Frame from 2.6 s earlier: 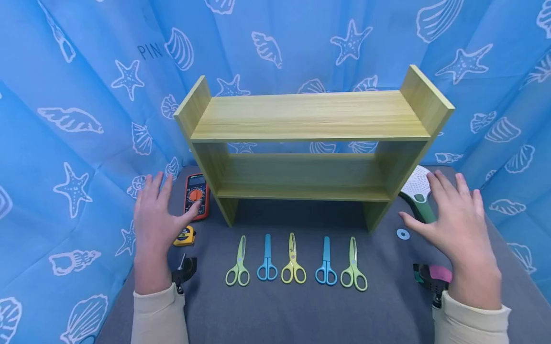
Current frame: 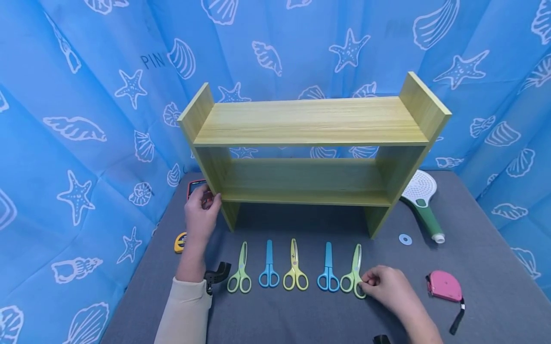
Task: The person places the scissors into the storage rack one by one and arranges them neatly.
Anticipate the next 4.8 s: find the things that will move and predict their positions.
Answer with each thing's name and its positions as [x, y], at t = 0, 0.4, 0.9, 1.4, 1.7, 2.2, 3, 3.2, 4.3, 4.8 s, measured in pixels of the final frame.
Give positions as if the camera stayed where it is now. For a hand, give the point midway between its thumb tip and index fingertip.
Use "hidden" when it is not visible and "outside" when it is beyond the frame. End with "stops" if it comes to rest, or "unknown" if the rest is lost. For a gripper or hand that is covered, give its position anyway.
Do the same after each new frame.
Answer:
light green scissors: [355, 273] [358, 272] [371, 258] [385, 238] [390, 220] [377, 166] [307, 88] [272, 85] [215, 121] [216, 120]
right hand: [368, 285] [375, 284] [389, 271] [405, 251] [412, 233] [400, 179] [330, 100] [295, 97] [230, 128] [237, 115]

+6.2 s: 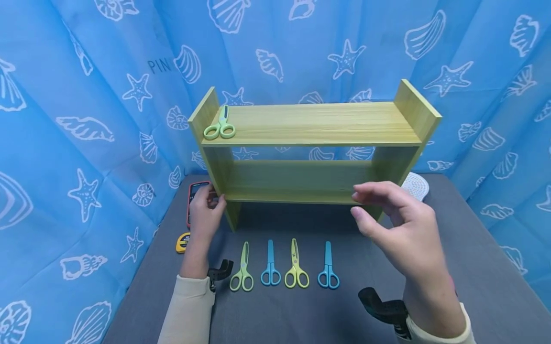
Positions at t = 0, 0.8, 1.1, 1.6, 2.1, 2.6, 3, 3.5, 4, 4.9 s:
blue scissors: [328, 267] [328, 267] [328, 267] [329, 265] [338, 259] [352, 250] [363, 229] [372, 186] [362, 125] [276, 95]
right hand: [360, 201] [342, 253] [341, 265] [341, 276] [351, 270] [368, 261] [380, 239] [392, 198] [382, 136] [291, 102]

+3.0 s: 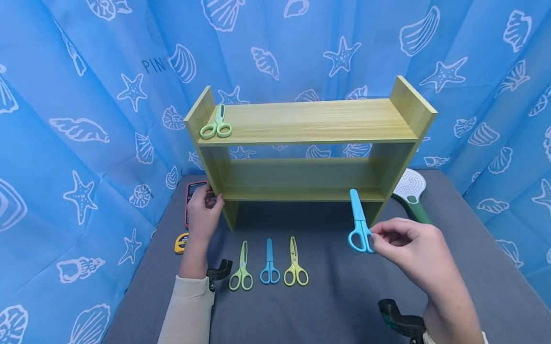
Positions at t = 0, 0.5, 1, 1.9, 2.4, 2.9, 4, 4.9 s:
blue scissors: [360, 226] [369, 183] [358, 122] [271, 93] [247, 120] stops
right hand: [378, 235] [388, 194] [377, 133] [287, 100] [264, 127] [266, 111] [322, 178] [314, 248]

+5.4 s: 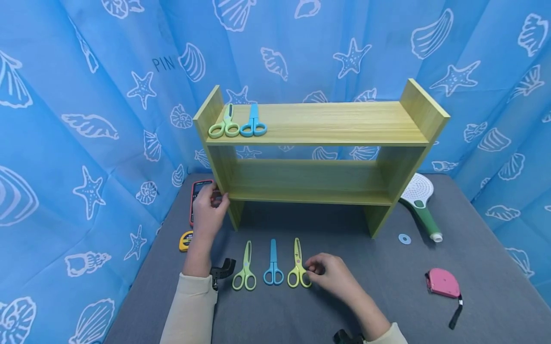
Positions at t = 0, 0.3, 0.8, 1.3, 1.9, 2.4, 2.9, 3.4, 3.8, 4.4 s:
yellow scissors: [298, 266] [297, 264] [303, 260] [321, 249] [339, 213] [342, 158] [305, 115] [283, 120] stops
right hand: [312, 271] [311, 273] [318, 271] [337, 260] [359, 226] [361, 169] [324, 125] [301, 127] [299, 119] [332, 130]

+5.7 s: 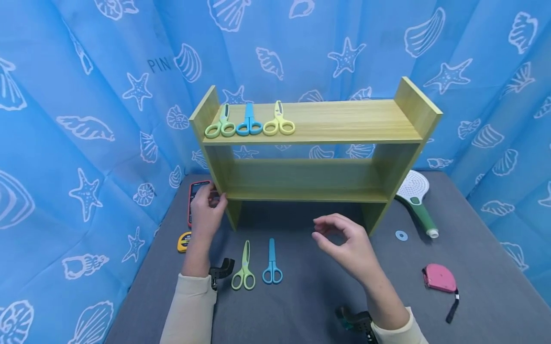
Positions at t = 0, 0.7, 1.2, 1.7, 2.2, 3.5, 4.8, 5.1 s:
blue scissors: [272, 264] [272, 264] [272, 263] [275, 265] [288, 262] [349, 193] [312, 109] [307, 116]
right hand: [318, 230] [289, 263] [282, 272] [289, 276] [304, 272] [365, 207] [328, 115] [324, 121]

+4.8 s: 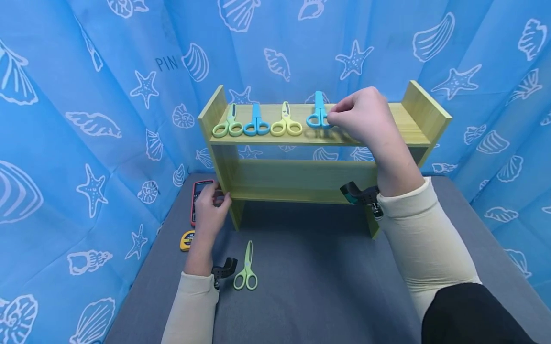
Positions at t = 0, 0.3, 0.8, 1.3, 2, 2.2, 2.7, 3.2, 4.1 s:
right hand: [336, 117] [332, 122] [346, 113] [376, 139] [349, 202] [333, 214] [298, 241] [266, 268] [268, 282]

